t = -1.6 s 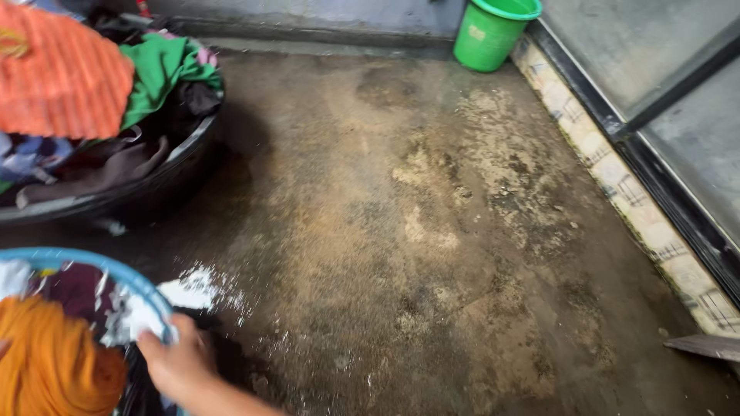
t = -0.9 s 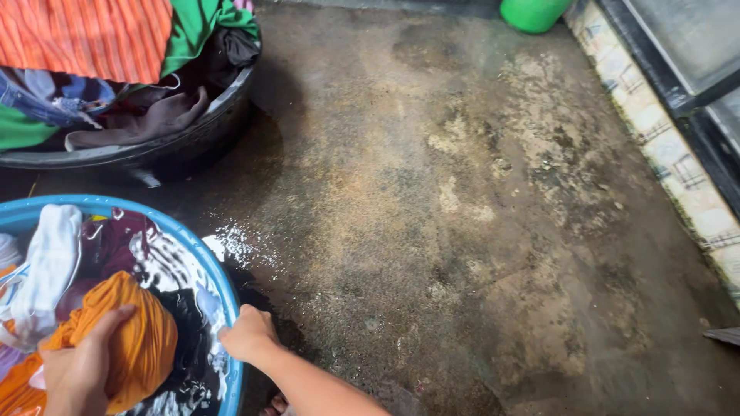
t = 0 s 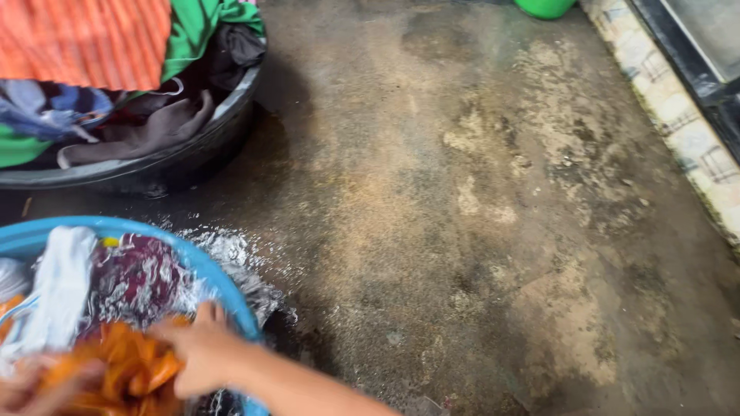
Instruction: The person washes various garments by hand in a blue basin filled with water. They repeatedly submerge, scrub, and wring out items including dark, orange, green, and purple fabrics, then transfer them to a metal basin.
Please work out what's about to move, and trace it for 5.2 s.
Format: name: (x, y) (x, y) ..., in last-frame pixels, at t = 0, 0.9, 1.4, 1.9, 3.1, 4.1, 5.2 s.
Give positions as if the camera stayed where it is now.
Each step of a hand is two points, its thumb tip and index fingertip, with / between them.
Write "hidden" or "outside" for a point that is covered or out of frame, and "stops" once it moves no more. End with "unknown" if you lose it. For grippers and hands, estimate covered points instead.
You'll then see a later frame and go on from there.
mustard-orange garment: (113, 370) (179, 328) (159, 360) (189, 379) (158, 373) (165, 336) (48, 354)
wide blue plastic basin: (104, 335) (104, 335) (65, 412) outside outside stops
left hand: (199, 357)/(169, 332) (204, 387)/(186, 362) outside/(120, 392) (170, 414)/(122, 393) (160, 363)/(118, 333) (183, 350)/(145, 315) outside/(40, 305)
right hand: (176, 395)/(152, 337) (222, 390)/(213, 365) (227, 332)/(247, 317) (266, 396)/(285, 385) (155, 359)/(167, 311) (195, 366)/(163, 335) outside

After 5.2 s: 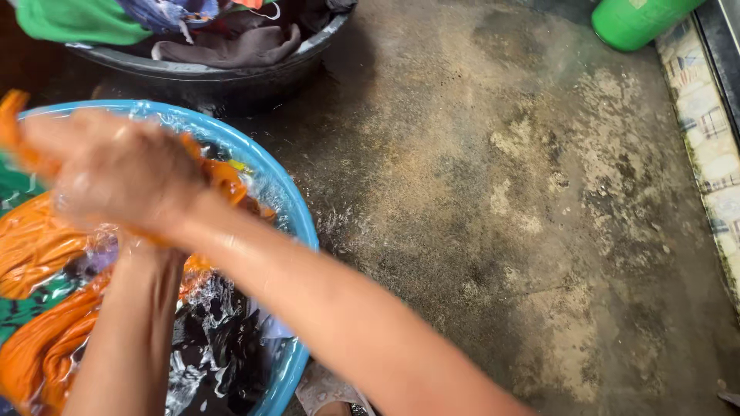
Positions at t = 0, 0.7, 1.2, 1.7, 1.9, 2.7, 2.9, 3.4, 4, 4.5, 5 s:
mustard-orange garment: (162, 179) (215, 243) (205, 268) (138, 277) (114, 301) (172, 302) (164, 307) (181, 306) (111, 344) (161, 331) (215, 273)
left hand: (123, 148)/(160, 141) (222, 270)/(180, 226) (214, 296)/(191, 271) (39, 312)/(65, 265) (39, 294)/(73, 274) (184, 329)/(106, 314) (204, 340)/(134, 314) (203, 325)/(157, 309) outside (147, 299)/(156, 280) (257, 294)/(209, 264)
right hand: (65, 154)/(42, 134) (247, 259)/(230, 230) (255, 274)/(236, 263) (265, 223)/(224, 191) (91, 306)/(88, 233) (242, 310)/(188, 275) (239, 323)/(189, 290) (257, 312)/(253, 297) (200, 291)/(188, 275) (143, 321)/(135, 275) (262, 286)/(251, 246)

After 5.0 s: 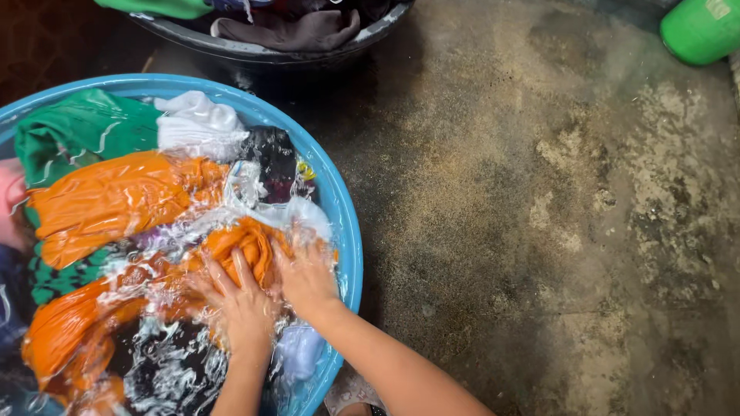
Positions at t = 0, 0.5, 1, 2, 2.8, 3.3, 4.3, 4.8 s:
mustard-orange garment: (240, 257) (242, 267) (56, 200) outside outside outside outside outside
left hand: (279, 281)/(236, 247) (255, 269)/(230, 224) (233, 273)/(179, 219) unknown
right hand: (284, 274)/(278, 233) (289, 261)/(292, 249) outside outside outside outside unknown

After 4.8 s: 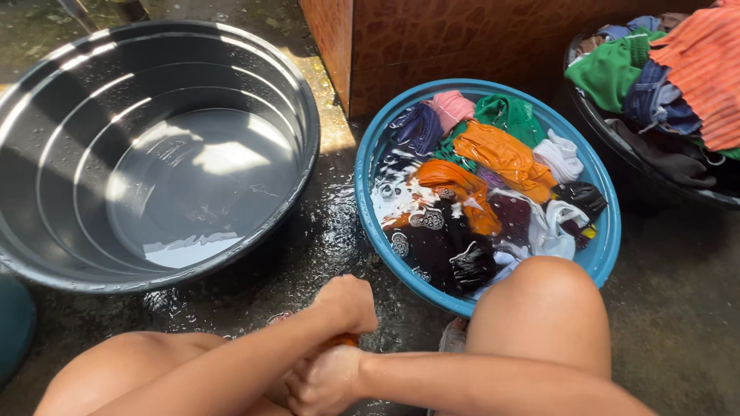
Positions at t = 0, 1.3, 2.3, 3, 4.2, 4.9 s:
mustard-orange garment: (335, 343) outside outside hidden hidden hidden
dark orange garment: (457, 191) (457, 191) (457, 191) (457, 191) (464, 213) (527, 139)
left hand: (363, 316)/(354, 310) outside (199, 273)/(196, 268) (208, 292)/(197, 275) (425, 221)/(424, 219) (475, 91)/(493, 107)
right hand: (311, 399)/(312, 379) (243, 235)/(249, 232) (423, 231)/(414, 223) (459, 245)/(471, 203) (458, 270)/(478, 240) (554, 137)/(568, 113)

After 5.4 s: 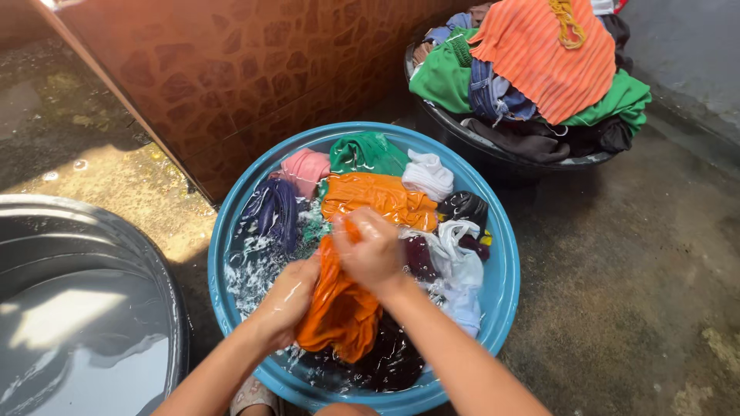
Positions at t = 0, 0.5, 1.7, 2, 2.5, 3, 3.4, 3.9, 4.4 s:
dark orange garment: (339, 298) (336, 293) (326, 321) (330, 327) stops
green and black checked cloth: (314, 229) (314, 229) (339, 250) (348, 258) (332, 264) (328, 289) (329, 217) (342, 229) (322, 267)
left hand: (326, 251)/(350, 261) (320, 297)/(309, 250) (329, 309)/(332, 260) (349, 277)/(357, 251) (312, 286)/(320, 255) (328, 325)/(329, 277) (294, 234)/(305, 206) (356, 195)/(330, 155) (348, 226)/(354, 215)
right hand: (337, 219)/(349, 225) (380, 313)/(380, 263) (354, 322)/(352, 305) (340, 257)/(348, 214) (371, 273)/(380, 245) (350, 297)/(357, 279) (385, 225)/(371, 214) (401, 211)/(318, 219) (306, 319)/(312, 300)

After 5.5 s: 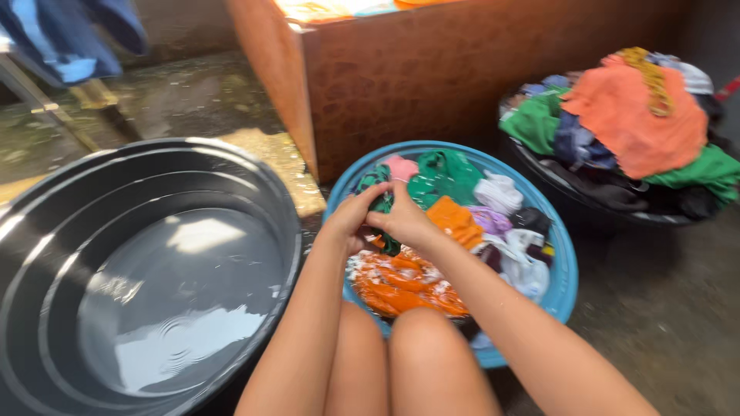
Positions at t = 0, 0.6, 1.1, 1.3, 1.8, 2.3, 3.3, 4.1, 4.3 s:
light orange garment: (454, 222) (454, 222) (454, 222) (454, 222) (450, 239) (462, 244) hidden (527, 280) (527, 280)
green and black checked cloth: (379, 208) outside outside outside hidden hidden hidden hidden hidden
plain green garment: (444, 178) (444, 178) (444, 178) (444, 178) (444, 178) (444, 178) (446, 262) (465, 265) (467, 251)
left hand: (379, 188)/(379, 196) outside outside/(10, 354) (178, 269)/(190, 267) (365, 189)/(368, 193) (421, 228)/(416, 233) (447, 296)/(448, 269) (474, 218)/(472, 221) (465, 196)/(460, 192)
right hand: (362, 218)/(376, 194) (125, 351)/(117, 305) (333, 253)/(335, 249) (404, 247)/(405, 244) (440, 223)/(447, 205) (432, 228)/(429, 203) (475, 251)/(467, 218) (491, 242)/(506, 224) (498, 224)/(521, 185)

